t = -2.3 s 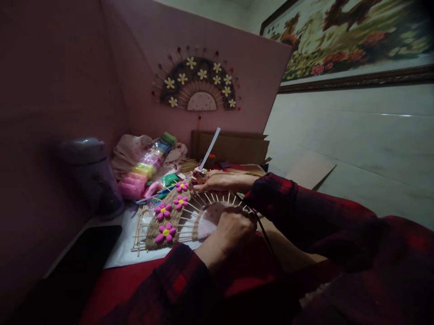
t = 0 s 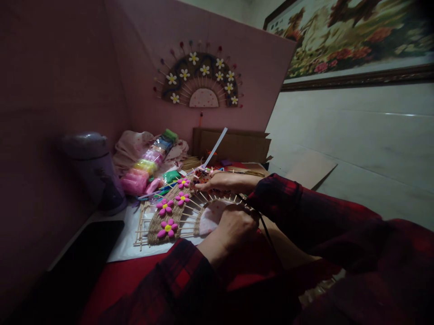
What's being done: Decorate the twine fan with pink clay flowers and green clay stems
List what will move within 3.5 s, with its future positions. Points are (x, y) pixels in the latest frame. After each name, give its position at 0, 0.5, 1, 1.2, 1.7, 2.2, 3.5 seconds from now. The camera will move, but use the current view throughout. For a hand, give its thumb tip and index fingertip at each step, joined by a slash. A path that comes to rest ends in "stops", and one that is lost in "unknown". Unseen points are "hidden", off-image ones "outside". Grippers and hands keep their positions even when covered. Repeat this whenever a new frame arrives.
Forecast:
patterned hot glue gun: (202, 175) (202, 175) (206, 168) (210, 163) (234, 145) (288, 181) hidden
left hand: (249, 218)/(251, 222) (250, 218)/(250, 222) (250, 220)/(249, 223) (251, 219)/(250, 222) (251, 216)/(250, 220) (253, 207)/(246, 216) (214, 185)/(214, 186)
right hand: (192, 188)/(213, 191) (192, 188)/(213, 190) (199, 182)/(212, 188) (201, 173)/(213, 181) (233, 153)/(230, 161) (291, 193)/(289, 193) (253, 185)/(257, 189)

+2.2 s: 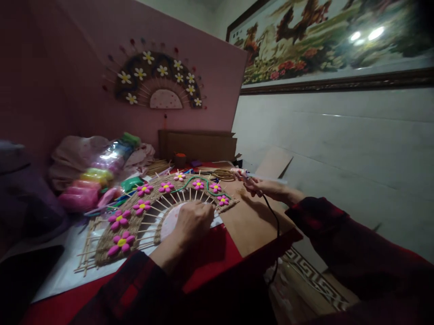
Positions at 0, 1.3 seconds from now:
left hand: (212, 207)/(207, 217) (176, 190)/(177, 191)
right hand: (245, 189)/(245, 188) (210, 186)/(215, 189)

